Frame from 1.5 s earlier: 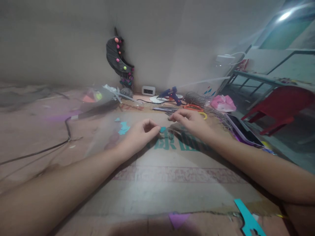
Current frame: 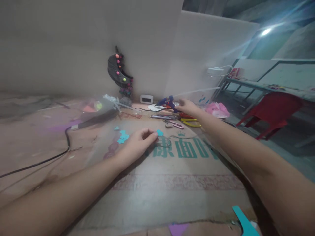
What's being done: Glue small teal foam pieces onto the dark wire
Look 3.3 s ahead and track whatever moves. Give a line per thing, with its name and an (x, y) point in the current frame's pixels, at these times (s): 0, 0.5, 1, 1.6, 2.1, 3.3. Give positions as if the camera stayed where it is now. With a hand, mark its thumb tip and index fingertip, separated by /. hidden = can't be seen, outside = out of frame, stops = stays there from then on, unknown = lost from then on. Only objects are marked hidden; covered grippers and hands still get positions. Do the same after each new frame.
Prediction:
teal foam piece on dark wire: (160, 133) (160, 133) (156, 129) stops
dark blue hot glue gun: (168, 102) (169, 98) (188, 113) (184, 134) (181, 135) hidden
left hand: (159, 133)/(157, 140) (159, 134)/(157, 139) (155, 130)/(154, 136) stops
right hand: (175, 108)/(177, 102) (170, 106)/(173, 101) (182, 119)/(181, 118) (178, 139)/(180, 137) (176, 140)/(179, 139) unknown

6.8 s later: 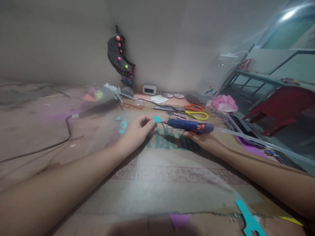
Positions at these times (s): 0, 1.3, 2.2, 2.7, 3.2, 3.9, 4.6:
teal foam piece on dark wire: (157, 119) (158, 120) (159, 119) (160, 120) (160, 121) (163, 126) (165, 129)
left hand: (156, 121)/(154, 126) (157, 120)/(155, 126) (157, 120)/(156, 126) (158, 121)/(157, 126) (159, 122)/(157, 127) (162, 127)/(159, 133) (163, 130)/(161, 135)

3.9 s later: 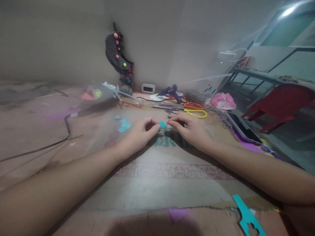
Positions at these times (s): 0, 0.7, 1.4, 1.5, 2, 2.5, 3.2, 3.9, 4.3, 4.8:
teal foam piece on dark wire: (162, 124) (164, 127) (165, 129) (165, 126) (163, 125) (164, 127) (165, 124) (164, 125) (168, 118) (166, 121)
left hand: (161, 125)/(158, 131) (162, 128)/(160, 133) (164, 128)/(161, 134) (164, 125)/(162, 132) (163, 125)/(159, 133) (162, 127)/(160, 135) (166, 131)/(165, 133) (164, 131)/(162, 134) (158, 126)/(162, 125) (162, 126)/(160, 131)
right hand: (169, 122)/(169, 125) (168, 125)/(165, 127) (164, 128)/(168, 132) (166, 124)/(170, 130) (167, 123)/(168, 128) (168, 126)/(167, 129) (166, 123)/(169, 128) (164, 125)/(168, 129) (170, 119)/(171, 122) (168, 121)/(170, 125)

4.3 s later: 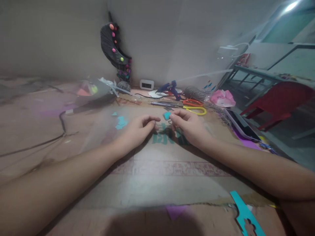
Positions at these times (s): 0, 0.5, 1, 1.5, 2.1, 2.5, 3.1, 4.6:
teal foam piece on dark wire: (167, 115) (165, 118) (163, 120) (162, 124) (162, 122) (162, 122) (160, 120) (159, 120)
left hand: (157, 123)/(161, 122) (160, 123)/(159, 128) (162, 120)/(159, 127) (161, 122)/(156, 129) (158, 117)/(155, 126) (161, 121)/(157, 128) (156, 119)/(153, 126) (156, 119)/(153, 126)
right hand: (168, 116)/(169, 119) (166, 118)/(168, 122) (163, 121)/(166, 124) (162, 122)/(163, 125) (162, 121)/(164, 126) (161, 121)/(165, 126) (164, 121)/(161, 122) (162, 122)/(161, 122)

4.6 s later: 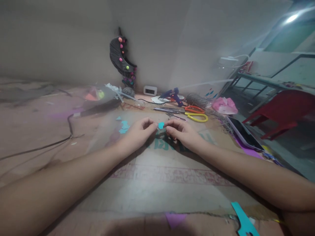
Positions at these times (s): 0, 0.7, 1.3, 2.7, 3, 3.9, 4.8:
left hand: (158, 125)/(155, 131) (158, 125)/(156, 131) (159, 125)/(156, 131) (161, 126)/(158, 133) (165, 131)/(165, 133) (163, 128)/(159, 135) (165, 129)/(163, 134)
right hand: (164, 128)/(163, 128) (164, 128)/(163, 129) (164, 128)/(163, 128) (163, 129)/(165, 132) (165, 125)/(170, 131) (162, 134)/(164, 130) (163, 129)/(166, 130)

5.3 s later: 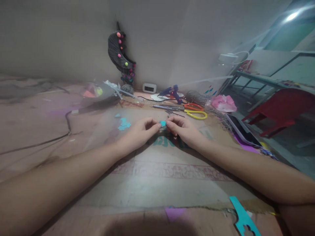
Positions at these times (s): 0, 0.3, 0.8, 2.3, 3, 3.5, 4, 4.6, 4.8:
teal foam piece on dark wire: (163, 123) (164, 122) (163, 123) (166, 120) (164, 124) (174, 117) (178, 116) (171, 120) (170, 120)
left hand: (162, 124)/(159, 132) (162, 123)/(159, 132) (164, 127)/(160, 133) (157, 120)/(160, 120) (152, 117)/(152, 124) (160, 123)/(158, 122) (156, 121)/(156, 119) (160, 125)/(158, 122) (159, 126)/(158, 122)
right hand: (165, 120)/(168, 128) (166, 120)/(169, 126) (165, 122)/(168, 127) (168, 118)/(171, 125) (165, 122)/(168, 127) (175, 116)/(176, 123) (181, 114)/(180, 121) (173, 116)/(174, 125) (172, 117)/(173, 125)

